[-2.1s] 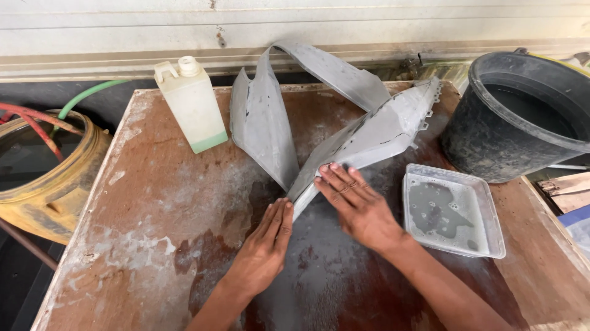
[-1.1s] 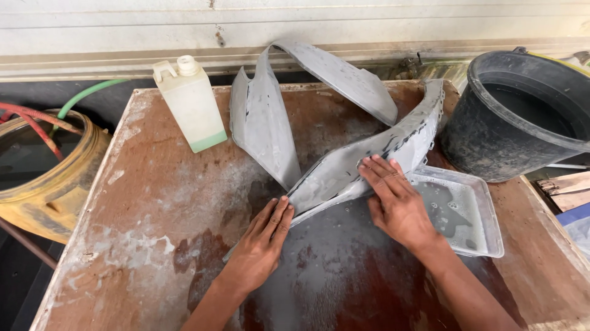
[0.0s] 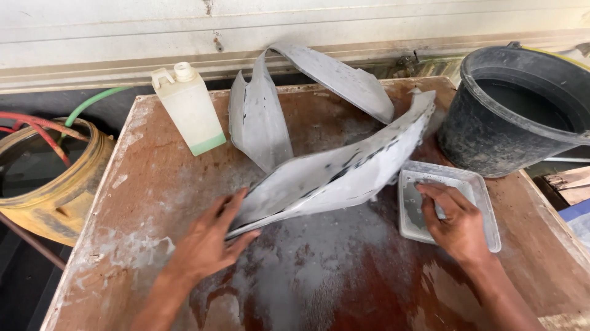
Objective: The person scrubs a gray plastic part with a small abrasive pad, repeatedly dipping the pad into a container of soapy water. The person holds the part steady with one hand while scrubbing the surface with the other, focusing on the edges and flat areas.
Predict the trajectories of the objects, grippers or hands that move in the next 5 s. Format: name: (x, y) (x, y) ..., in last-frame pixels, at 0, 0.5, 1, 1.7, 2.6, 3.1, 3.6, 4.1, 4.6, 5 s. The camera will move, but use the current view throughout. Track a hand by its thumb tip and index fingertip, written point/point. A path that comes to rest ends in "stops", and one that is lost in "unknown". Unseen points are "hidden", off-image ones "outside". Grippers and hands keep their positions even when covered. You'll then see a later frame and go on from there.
long curved gray plastic panel: (324, 182) (281, 197) (298, 194) (307, 194) stops
small reddish abrasive pad: (419, 186) (427, 205) hidden hidden hidden hidden hidden hidden hidden hidden
left hand: (256, 229)/(246, 187) (245, 251)/(228, 186) (313, 221)/(290, 170) (319, 221)/(298, 170) (319, 222)/(291, 169) (313, 224)/(286, 168) (310, 229)/(288, 169) stops
right hand: (429, 203)/(420, 185) (433, 212)/(427, 204) (425, 195)/(417, 181) (338, 201)/(324, 181) (352, 192)/(359, 161) (344, 196)/(347, 162) (344, 199)/(345, 170) (338, 207)/(336, 171) (344, 201)/(346, 169) (325, 216)/(326, 177)

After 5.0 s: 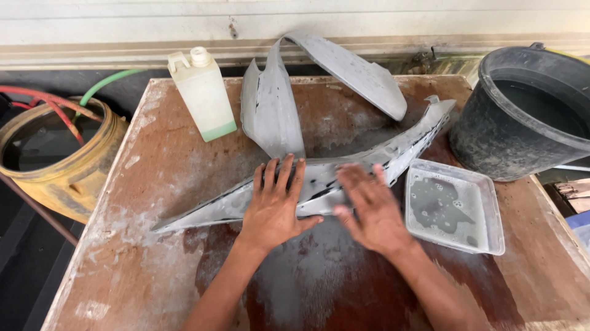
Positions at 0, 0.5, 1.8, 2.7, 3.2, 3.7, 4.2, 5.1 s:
left hand: (318, 219)/(303, 161) (318, 221)/(303, 162) (320, 220)/(304, 163) (313, 221)/(303, 160) (314, 216)/(306, 160) (326, 215)/(317, 158) stops
right hand: (334, 209)/(337, 170) (344, 197)/(348, 164) (345, 197)/(356, 164) (346, 202)/(351, 166) (325, 226)/(330, 182) (335, 210)/(333, 175) (355, 191)/(352, 157) (364, 173)/(349, 164)

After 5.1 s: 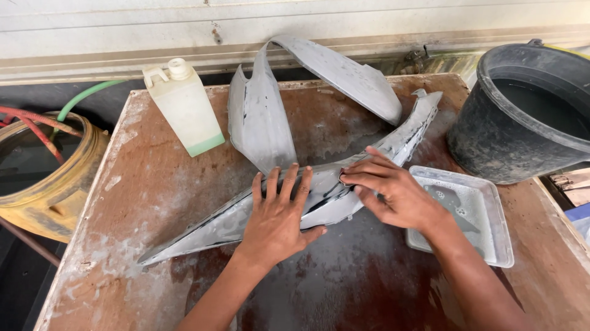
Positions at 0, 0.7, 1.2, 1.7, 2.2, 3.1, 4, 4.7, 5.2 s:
small reddish abrasive pad: (344, 176) (343, 177) (342, 174) (327, 185) (318, 186) hidden (349, 171) (328, 183) (332, 182)
right hand: (358, 190)/(342, 180) (360, 191)/(339, 181) (355, 190)/(336, 178) (339, 205)/(320, 193) (330, 220)/(313, 194) (334, 212)/(329, 174) (365, 198)/(346, 178) (341, 219)/(327, 194) (344, 213)/(329, 194)

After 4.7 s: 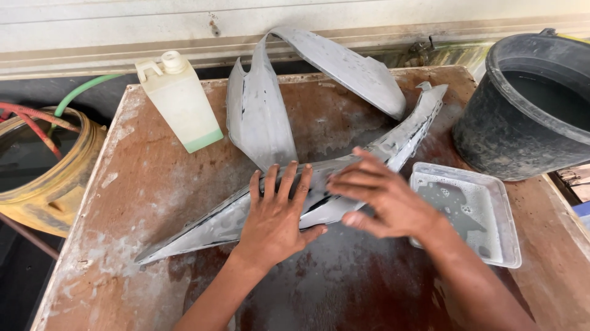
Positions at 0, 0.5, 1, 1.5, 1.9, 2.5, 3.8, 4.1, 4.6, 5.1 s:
small reddish abrasive pad: (331, 182) (335, 181) (340, 173) (344, 166) (345, 168) (348, 170) (337, 196) (338, 196) (355, 175) (345, 180)
left hand: (321, 229)/(308, 170) (321, 230)/(308, 169) (321, 229)/(309, 169) (321, 229)/(308, 169) (322, 229)/(310, 169) (322, 230)/(309, 170) (325, 200)/(320, 199) (331, 209)/(318, 202) (332, 218)/(310, 175) (329, 221)/(312, 172)
right hand: (344, 220)/(330, 193) (347, 213)/(332, 194) (347, 210)/(338, 183) (348, 209)/(343, 173) (347, 202)/(342, 176) (361, 198)/(347, 180) (337, 211)/(333, 202) (343, 205)/(339, 194) (380, 194)/(357, 168) (375, 190)/(345, 181)

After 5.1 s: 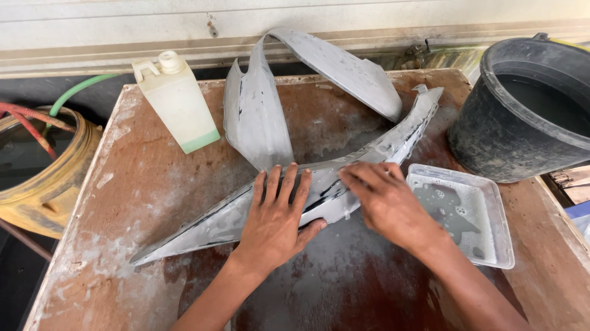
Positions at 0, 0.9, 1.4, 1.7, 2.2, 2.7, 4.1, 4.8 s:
small reddish abrasive pad: (340, 179) (321, 189) (341, 169) (339, 172) (335, 177) (332, 181) (351, 170) (350, 171)
right hand: (369, 190)/(340, 181) (329, 245)/(316, 195) (342, 201)/(341, 168) (349, 200)/(341, 173) (340, 217)/(332, 181) (338, 215)/(331, 184) (362, 203)/(348, 174) (349, 215)/(338, 185)

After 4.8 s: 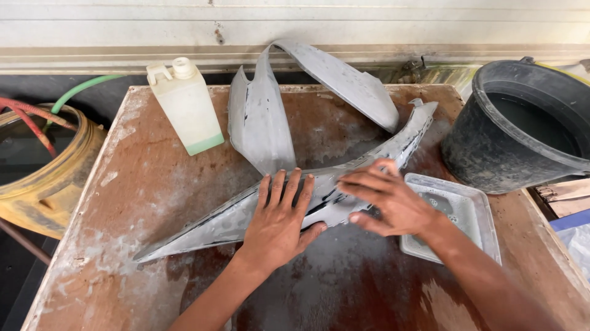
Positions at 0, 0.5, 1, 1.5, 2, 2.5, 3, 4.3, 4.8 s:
small reddish abrasive pad: (350, 178) (350, 178) (350, 174) (344, 176) (337, 178) (341, 177) hidden hidden hidden
right hand: (349, 219)/(338, 190) (357, 207)/(349, 184) (355, 208)/(349, 179) (340, 214)/(338, 183) (339, 223)/(333, 189) (345, 214)/(340, 183) (343, 201)/(334, 192) (345, 199)/(334, 191) (355, 191)/(343, 185)

